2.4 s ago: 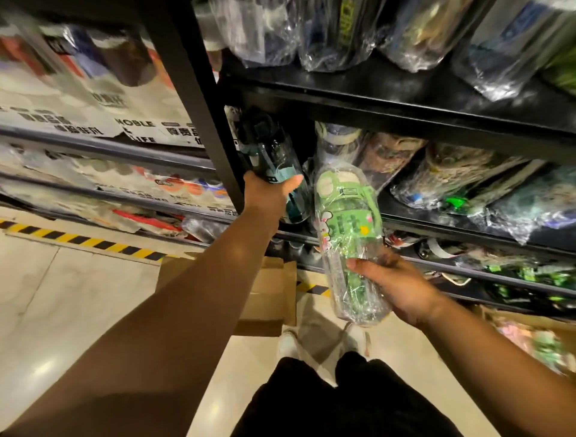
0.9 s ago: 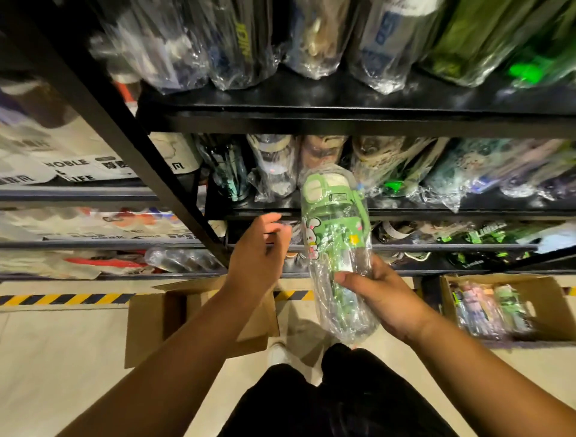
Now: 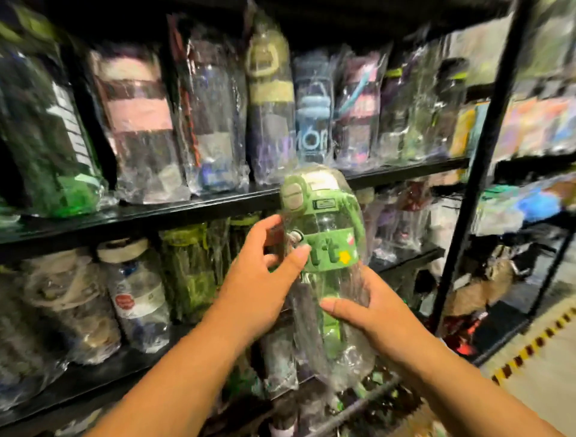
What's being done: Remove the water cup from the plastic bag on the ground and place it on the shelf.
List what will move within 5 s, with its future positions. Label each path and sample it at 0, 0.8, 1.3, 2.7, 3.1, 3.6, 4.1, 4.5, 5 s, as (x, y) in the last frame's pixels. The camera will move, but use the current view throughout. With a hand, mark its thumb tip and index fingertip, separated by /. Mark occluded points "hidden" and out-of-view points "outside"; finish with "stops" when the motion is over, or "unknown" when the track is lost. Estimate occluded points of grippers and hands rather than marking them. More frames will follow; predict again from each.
light green bottle with stickers: (328, 270) (508, 125) (460, 115) (432, 118) (422, 118) (414, 118) (409, 117) (408, 125) (408, 125)
left hand: (320, 241)/(299, 212) (466, 145)/(443, 137) (421, 160)/(414, 160) (410, 165)/(399, 165) (411, 164)/(399, 166) (410, 164)/(398, 167) (409, 165)/(396, 168) (443, 189)/(436, 175) (486, 327)/(469, 310)
right hand: (323, 300)/(328, 258) (502, 137)/(501, 124) (448, 124)/(469, 114) (432, 133)/(439, 120) (420, 134)/(431, 119) (410, 134)/(423, 119) (404, 136)/(419, 121) (448, 180)/(449, 161) (499, 325)/(488, 302)

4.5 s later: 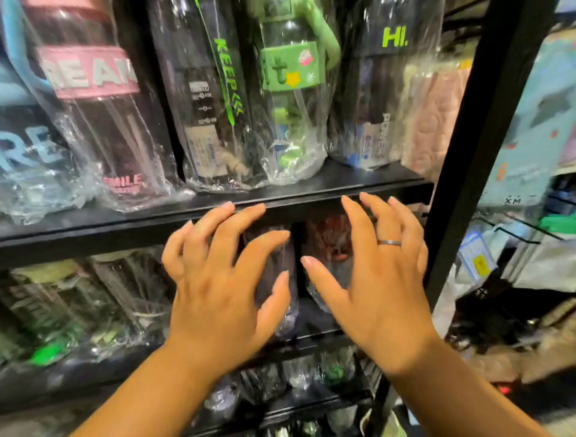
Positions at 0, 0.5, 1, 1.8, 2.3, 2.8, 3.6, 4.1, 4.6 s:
pink bottle with KEEP strap: hidden hidden outside outside outside outside outside (450, 408) (357, 200)
smoky bottle with lime handle: hidden hidden hidden outside outside outside outside outside (561, 180)
left hand: (282, 275)/(279, 237) outside outside outside outside outside outside (506, 436)/(439, 344) (446, 196)/(366, 142)
right hand: (309, 251)/(351, 198) outside outside outside outside outside outside outside/(546, 367) (527, 189)/(559, 91)

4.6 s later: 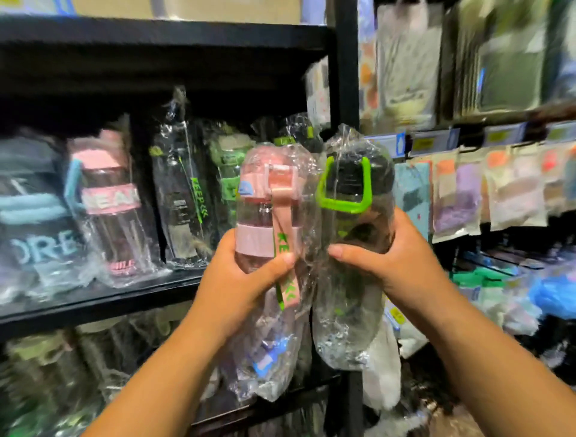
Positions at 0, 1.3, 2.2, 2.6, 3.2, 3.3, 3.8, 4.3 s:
pink bottle with KEEP strap: (268, 266) (211, 225) (209, 230) (199, 235) (188, 216) (187, 212) (194, 200) (186, 195)
smoky bottle with lime handle: (351, 250) (287, 195) (286, 190) stops
left hand: (289, 261)/(269, 233) (213, 215)/(217, 196) (213, 218)/(212, 201) (206, 223)/(198, 205) (162, 199)/(177, 190) (143, 196)/(170, 187) (139, 276)/(141, 271) (139, 280)/(140, 277)
right hand: (326, 256)/(350, 208) (279, 222)/(317, 187) (284, 212)/(313, 183) (275, 210)/(298, 188) (169, 254)/(182, 219) (166, 245)/(186, 211) (166, 235)/(217, 200) (158, 233)/(213, 198)

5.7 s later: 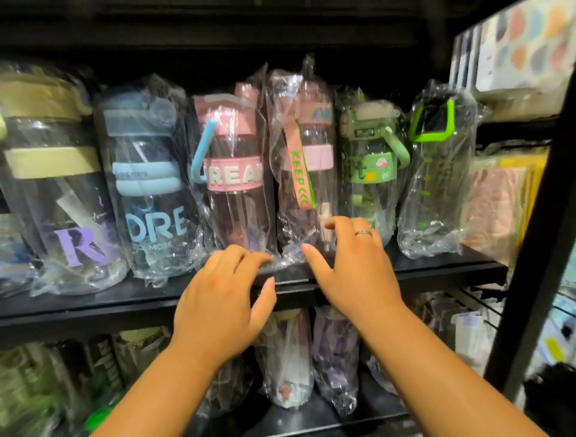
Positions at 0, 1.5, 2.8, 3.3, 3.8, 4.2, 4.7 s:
left hand: (271, 285)/(265, 265) outside outside outside outside outside outside
right hand: (306, 253)/(328, 235) outside outside outside outside outside outside

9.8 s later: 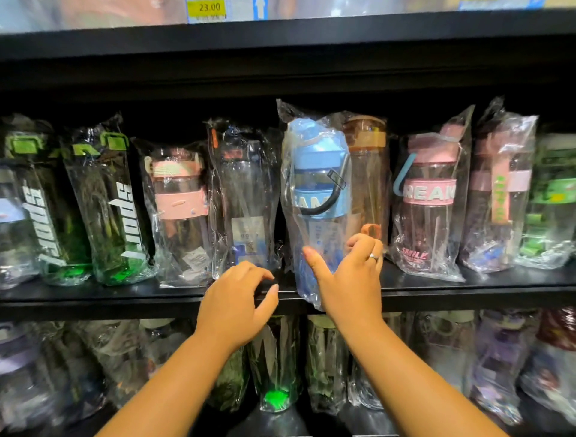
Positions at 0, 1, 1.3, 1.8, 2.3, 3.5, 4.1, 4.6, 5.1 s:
blue bottle with black handle: (319, 210) (303, 206) (298, 204) (296, 202) (302, 249) hidden hidden hidden hidden
left hand: (276, 285)/(272, 278) (270, 270)/(257, 240) (271, 271)/(257, 240) (269, 274)/(260, 250) outside outside outside outside outside
right hand: (306, 253)/(345, 247) (290, 244)/(322, 243) (288, 240)/(320, 232) (288, 250)/(319, 245) outside outside outside outside outside

